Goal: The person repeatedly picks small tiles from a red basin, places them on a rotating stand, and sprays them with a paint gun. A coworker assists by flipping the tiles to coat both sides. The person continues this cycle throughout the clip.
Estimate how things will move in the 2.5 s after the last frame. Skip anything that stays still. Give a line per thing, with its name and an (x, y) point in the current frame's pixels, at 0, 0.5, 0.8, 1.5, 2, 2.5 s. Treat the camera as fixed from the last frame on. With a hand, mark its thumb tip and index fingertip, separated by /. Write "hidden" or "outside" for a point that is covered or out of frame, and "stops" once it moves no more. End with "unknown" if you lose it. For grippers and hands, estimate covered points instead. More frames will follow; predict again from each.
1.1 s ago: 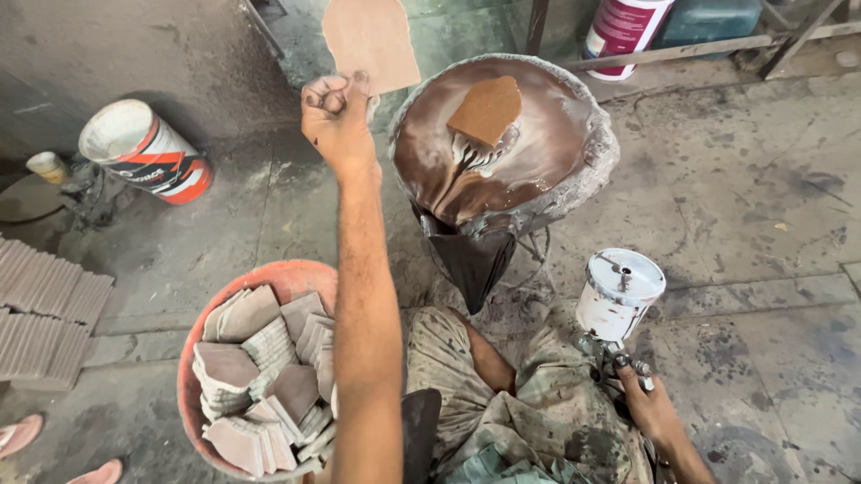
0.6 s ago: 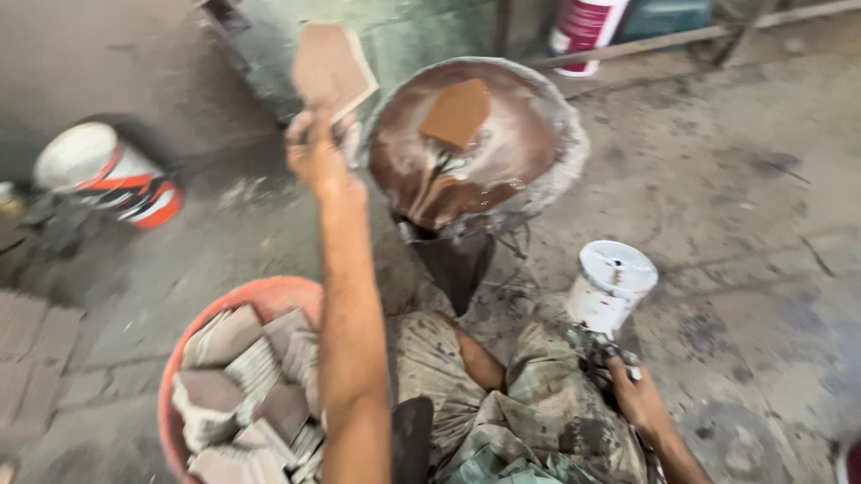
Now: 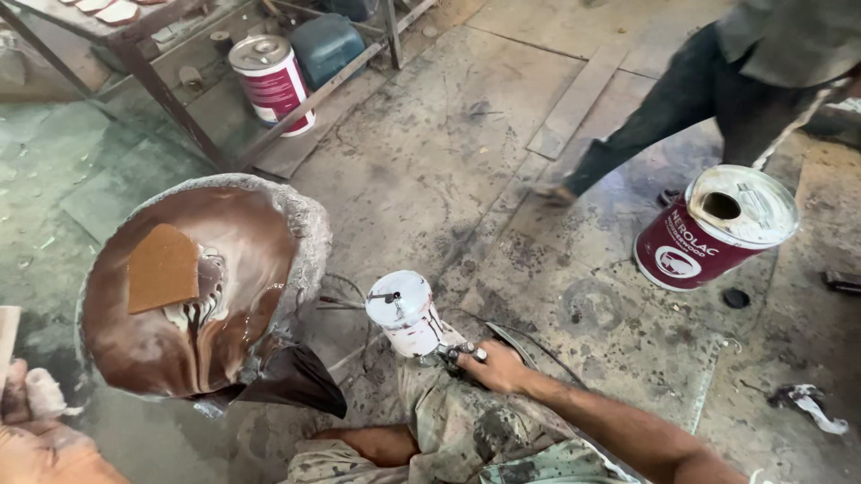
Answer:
pale unpainted tile: (7, 343) outside (10, 318) (43, 321) (150, 281) (168, 260)
paint spray gun with white cup: (414, 329) (434, 313) (438, 306) (441, 302) (443, 306) (461, 260)
left hand: outside/(1, 367) (40, 359)/outside (36, 354)/outside (59, 361)/(15, 364) (152, 321)/(125, 312) (109, 346)/(82, 353)
right hand: (460, 359)/(474, 356) (469, 346)/(473, 355) (470, 340)/(476, 352) (472, 337)/(484, 343) (474, 339)/(483, 351) (493, 303)/(492, 308)

